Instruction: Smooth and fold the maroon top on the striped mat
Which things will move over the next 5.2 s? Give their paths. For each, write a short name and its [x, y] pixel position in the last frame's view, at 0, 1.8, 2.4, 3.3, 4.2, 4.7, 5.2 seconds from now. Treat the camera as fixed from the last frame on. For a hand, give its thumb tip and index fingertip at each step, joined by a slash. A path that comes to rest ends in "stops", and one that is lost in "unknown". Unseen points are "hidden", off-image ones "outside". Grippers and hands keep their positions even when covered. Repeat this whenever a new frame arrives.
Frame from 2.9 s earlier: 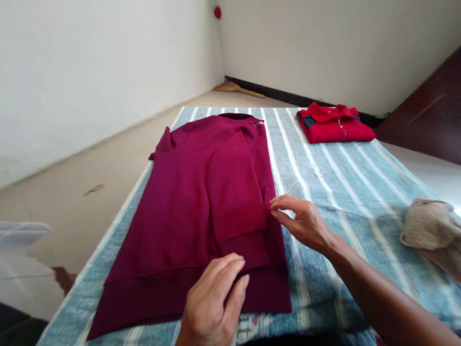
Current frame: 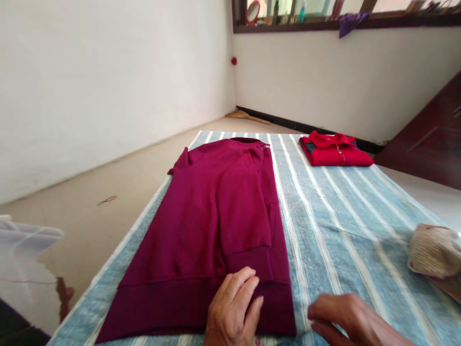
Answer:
maroon top: [220, 219] [220, 219] [224, 212] [227, 209] [224, 206] [228, 204] [228, 202]
left hand: [253, 294]/[260, 280] [246, 300]/[255, 294] [177, 266]/[186, 264] [179, 263]/[184, 273] [237, 239]/[239, 248] [263, 239]/[257, 241] [260, 231]/[258, 237]

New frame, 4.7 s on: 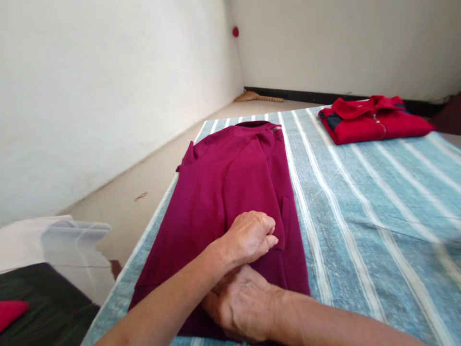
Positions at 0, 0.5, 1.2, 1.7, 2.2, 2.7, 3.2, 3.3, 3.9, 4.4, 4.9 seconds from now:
left hand: [274, 239]/[268, 242] [271, 231]/[268, 237] [227, 210]/[227, 218] unknown
right hand: [213, 312]/[206, 306] [209, 309]/[202, 299] [209, 312]/[215, 309] [206, 316]/[213, 313] [207, 311]/[214, 312] [206, 312]/[212, 309] [205, 312]/[210, 308] [205, 310]/[208, 306] [207, 313]/[212, 309] [206, 313]/[212, 308] [211, 302]/[221, 306]

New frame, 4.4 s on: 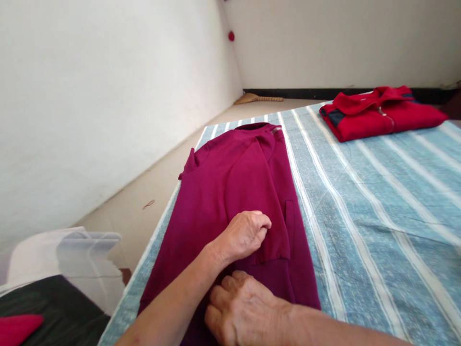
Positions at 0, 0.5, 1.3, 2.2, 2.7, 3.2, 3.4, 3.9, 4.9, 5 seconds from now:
maroon top: [230, 205] [229, 201] [229, 201] [229, 201] [229, 201] [229, 201] [229, 201] [223, 188] stops
left hand: [264, 229]/[270, 235] [222, 211]/[231, 210] [220, 209]/[225, 210] [260, 149]/[262, 150] [237, 131]/[237, 129] [238, 141]/[239, 139] [240, 140]/[241, 138] [244, 136]/[245, 136] [253, 138]/[253, 139] [254, 138]/[254, 139]
right hand: [212, 328]/[218, 322] [216, 317]/[226, 321] [234, 218]/[231, 217] [228, 222]/[231, 215] [234, 215]/[235, 215] [247, 209]/[247, 206] [246, 202]/[248, 202] [280, 159]/[278, 161] [278, 151]/[277, 156] [272, 155]/[271, 160]

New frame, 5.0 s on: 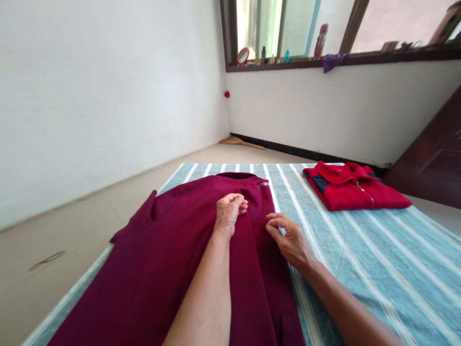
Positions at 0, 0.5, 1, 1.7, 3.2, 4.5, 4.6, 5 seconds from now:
maroon top: [191, 271] [192, 272] [192, 272] [193, 281] stops
left hand: [246, 197]/[245, 198] [247, 198]/[246, 198] [248, 199]/[247, 199] [249, 201]/[250, 202] [250, 204]/[253, 204] [248, 199]/[248, 200] stops
right hand: [269, 225]/[265, 231] [252, 239]/[250, 242] [261, 234]/[258, 240] [280, 213]/[277, 220] [246, 289]/[248, 299] [272, 230]/[271, 235] [262, 251]/[264, 258] [254, 295]/[254, 313]

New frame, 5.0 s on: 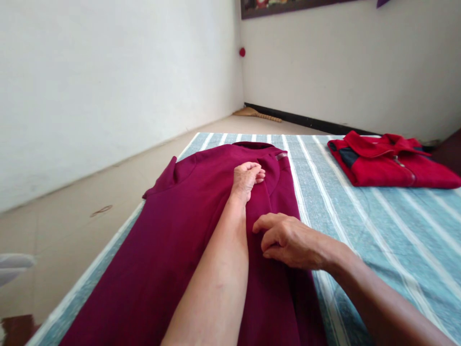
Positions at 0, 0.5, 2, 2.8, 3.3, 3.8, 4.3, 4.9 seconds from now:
maroon top: [212, 233] [212, 233] [212, 222] [212, 223] stops
right hand: [266, 250]/[267, 263] [263, 241]/[267, 251] [291, 175]/[289, 181] [288, 180]/[286, 184] [276, 188]/[277, 195] [261, 228]/[264, 232] [268, 203]/[271, 209] [270, 243]/[272, 245]

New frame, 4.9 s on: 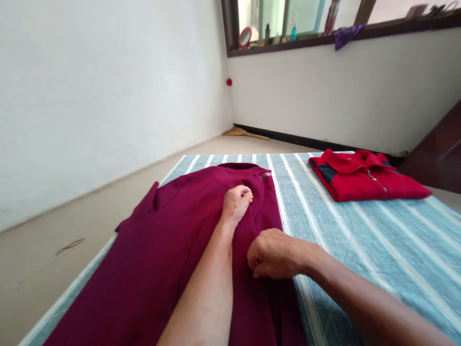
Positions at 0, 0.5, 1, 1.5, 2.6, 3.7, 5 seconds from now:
maroon top: [196, 261] [196, 261] [196, 261] [196, 261] [198, 250] stops
left hand: [250, 195]/[253, 194] [249, 195]/[252, 195] [249, 194]/[252, 194] [249, 194]/[251, 193] [245, 193]/[248, 184] [251, 177]/[249, 177] [249, 180]/[248, 178]
right hand: [257, 276]/[259, 278] [280, 191]/[286, 206] [289, 185]/[291, 198] [296, 185]/[299, 177] [235, 252]/[236, 236] stops

